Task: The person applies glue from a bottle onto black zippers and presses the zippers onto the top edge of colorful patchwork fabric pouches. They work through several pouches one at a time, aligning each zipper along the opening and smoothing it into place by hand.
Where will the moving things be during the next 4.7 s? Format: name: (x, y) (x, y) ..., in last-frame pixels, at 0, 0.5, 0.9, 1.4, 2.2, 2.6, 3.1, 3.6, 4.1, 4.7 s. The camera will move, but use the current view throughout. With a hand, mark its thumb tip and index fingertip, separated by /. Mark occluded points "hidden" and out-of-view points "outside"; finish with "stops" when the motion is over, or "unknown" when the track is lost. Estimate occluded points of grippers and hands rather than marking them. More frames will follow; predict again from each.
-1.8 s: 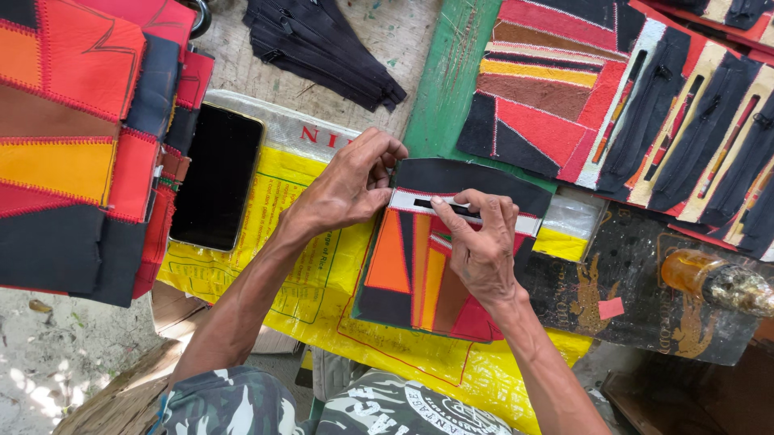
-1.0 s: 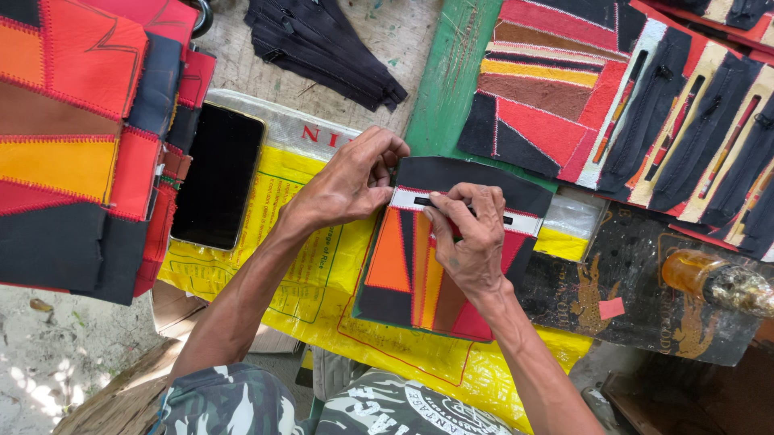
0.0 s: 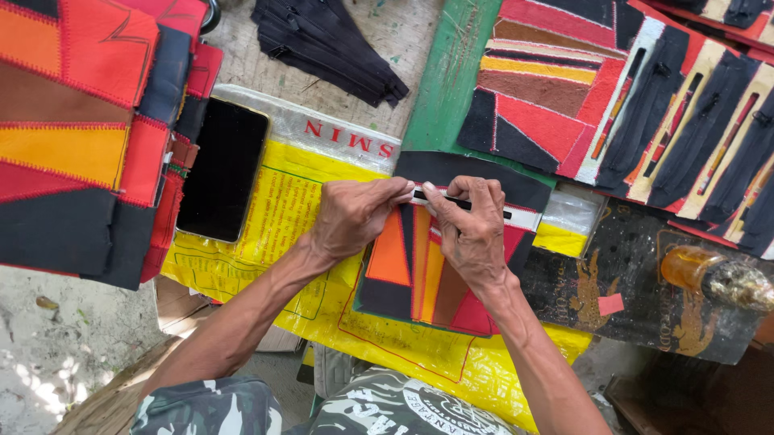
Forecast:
patchwork pouch panel with green triangle: (451, 244) (448, 244) (439, 244) (439, 240) (433, 267) (505, 221) (478, 171) (474, 166) (478, 170) (482, 172)
left hand: (405, 195)/(407, 182) (392, 198)/(393, 179) (454, 221)/(475, 194) (406, 200)/(412, 184) (394, 212)/(396, 184) (390, 261)/(401, 259) (450, 224)/(446, 215) (439, 274)/(458, 240) (429, 278)/(434, 234) (442, 207)/(436, 191)
right hand: (438, 208)/(425, 189) (446, 212)/(448, 189) (490, 217)/(495, 199) (497, 219)/(507, 198) (504, 249)/(537, 189) (566, 302)/(595, 288) (487, 235)/(495, 229) (477, 264)/(477, 243) (488, 277)/(489, 248) (488, 228)/(500, 209)

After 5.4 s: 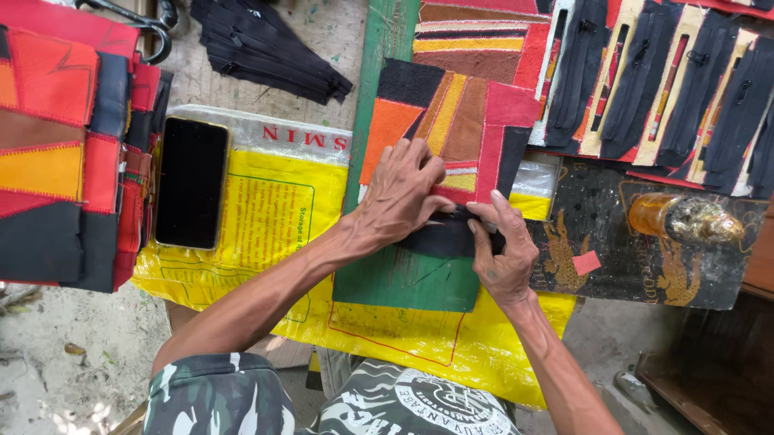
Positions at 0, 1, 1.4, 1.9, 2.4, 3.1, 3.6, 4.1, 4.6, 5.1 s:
left hand: (451, 205)/(436, 179) (439, 199)/(424, 175) (418, 197)/(396, 167) (369, 183)/(361, 158) (445, 278)/(448, 240) (413, 271)/(400, 242) (392, 256)/(375, 224) (442, 272)/(433, 222) (422, 264)/(400, 215) (416, 244)/(391, 202)
right hand: (475, 220)/(495, 190) (482, 237)/(475, 197) (506, 242)/(498, 206) (516, 244)/(495, 211) (472, 258)/(465, 228) (495, 265)/(483, 230) (510, 262)/(502, 228) (493, 248)/(496, 212) (499, 253)/(499, 215) (494, 259)/(497, 216)

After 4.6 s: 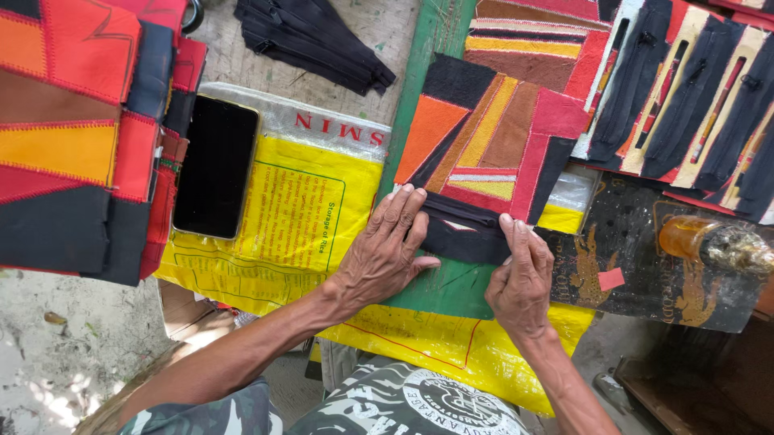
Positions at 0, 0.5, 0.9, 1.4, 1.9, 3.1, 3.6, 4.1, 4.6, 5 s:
patchwork pouch panel with green triangle: (484, 160) (485, 160) (475, 160) (469, 159) (467, 157) (440, 232) (438, 237) (441, 243) (438, 249) (432, 248)
left hand: (436, 264)/(418, 213) (432, 244)/(412, 199) (412, 251)/(400, 218) (403, 237)/(393, 208) (417, 240)/(403, 200) (401, 172)/(404, 164) (411, 183)/(409, 171) (425, 198)/(414, 180) (462, 226)/(501, 188) (462, 222)/(486, 183)
right hand: (515, 259)/(523, 223) (510, 265)/(520, 223) (516, 271)/(507, 232) (511, 256)/(506, 216) (483, 262)/(500, 232) (531, 196)/(557, 156) (510, 216)/(525, 172) (497, 228)/(518, 176) (484, 230)/(510, 172) (479, 222)/(515, 166)

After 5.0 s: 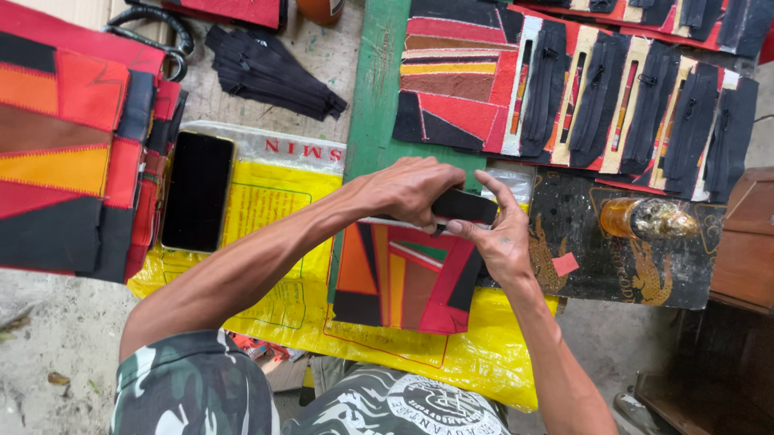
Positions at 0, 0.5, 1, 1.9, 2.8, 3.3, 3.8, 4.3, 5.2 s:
patchwork pouch panel with green triangle: (409, 256) (419, 251) (420, 250) (440, 232) (432, 241) (444, 232) (449, 238) (450, 239) (442, 239)
left hand: (433, 229)/(451, 191) (395, 214)/(404, 170) (384, 209)/(383, 177) (403, 219)/(412, 197) (414, 191)/(399, 163) (469, 191)/(490, 162) (475, 194)/(493, 170) (480, 202)/(495, 175) (475, 199)/(489, 164)
right hand: (448, 226)/(475, 174) (464, 222)/(492, 176) (476, 227)/(498, 181) (490, 226)/(519, 196) (496, 211)/(503, 186) (494, 231)/(490, 196) (496, 237)/(502, 195) (491, 223)/(502, 177) (482, 244)/(498, 197)

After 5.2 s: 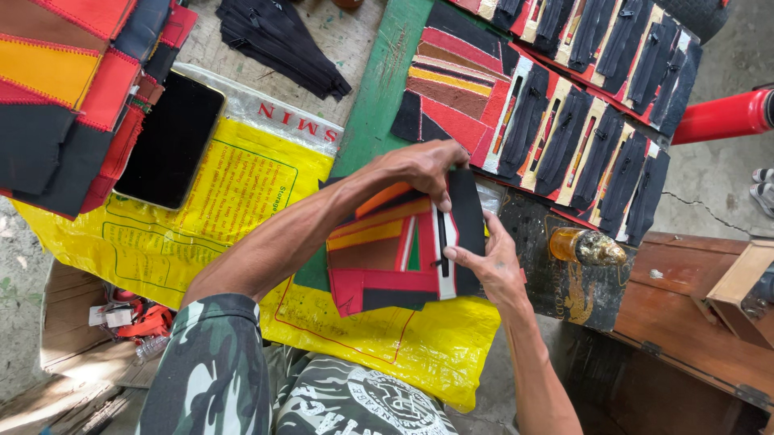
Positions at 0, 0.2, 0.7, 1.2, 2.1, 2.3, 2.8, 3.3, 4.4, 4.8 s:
patchwork pouch panel with green triangle: (402, 243) (402, 242) (396, 234) (385, 231) (57, 38) (7, 55) stops
black zipper: (524, 122) (524, 122) (524, 122) (524, 122) (524, 122) (524, 122) (515, 121) (551, 96) (403, 189) (402, 187)
left hand: (442, 208)/(459, 178) (440, 204)/(452, 179) (432, 182)/(439, 144) (385, 179)/(380, 161) (14, 137)/outside outside (443, 150)/(459, 137) (453, 136)/(467, 119) (415, 188)/(410, 179) (413, 192)/(407, 181)
right hand: (443, 251)/(462, 210) (445, 260)/(465, 217) (450, 262)/(484, 217) (450, 269)/(483, 232) (477, 241)/(498, 220) (472, 239)/(486, 222) (522, 100)/(527, 83) (568, 100)/(594, 85) (426, 201)/(448, 177) (422, 205)/(436, 175)

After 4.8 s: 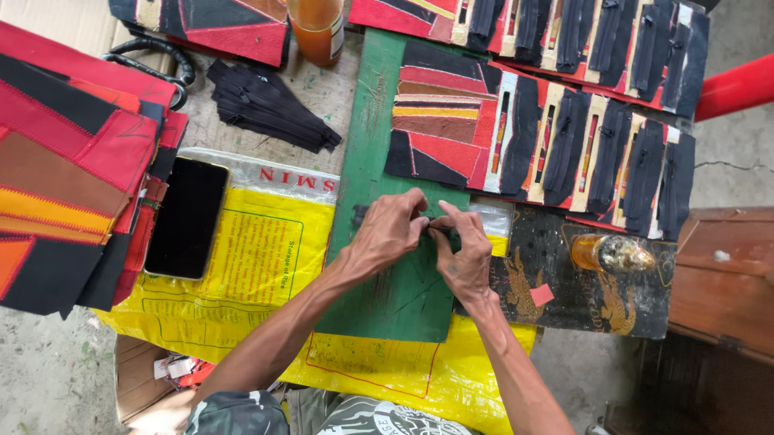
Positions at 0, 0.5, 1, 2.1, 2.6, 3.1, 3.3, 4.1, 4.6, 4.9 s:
patchwork pouch panel with narrow stripes: (457, 121) (457, 121) (459, 113) (394, 293) (397, 264) stops
left hand: (424, 219)/(417, 210) (428, 192)/(426, 175) (438, 153)/(448, 133) (356, 290)/(357, 282) (365, 261)/(369, 252) (365, 258)/(369, 248) (366, 257)/(370, 247) (365, 255)/(369, 247) (363, 253)/(368, 247) (350, 242)/(363, 243)
right hand: (436, 230)/(443, 200) (462, 226)/(476, 207) (493, 240)/(499, 219) (461, 274)/(464, 258) (458, 240)/(470, 223) (459, 240)/(473, 221) (459, 240)/(475, 220) (451, 237)/(452, 229) (441, 244)/(445, 233) (441, 243)/(445, 233)

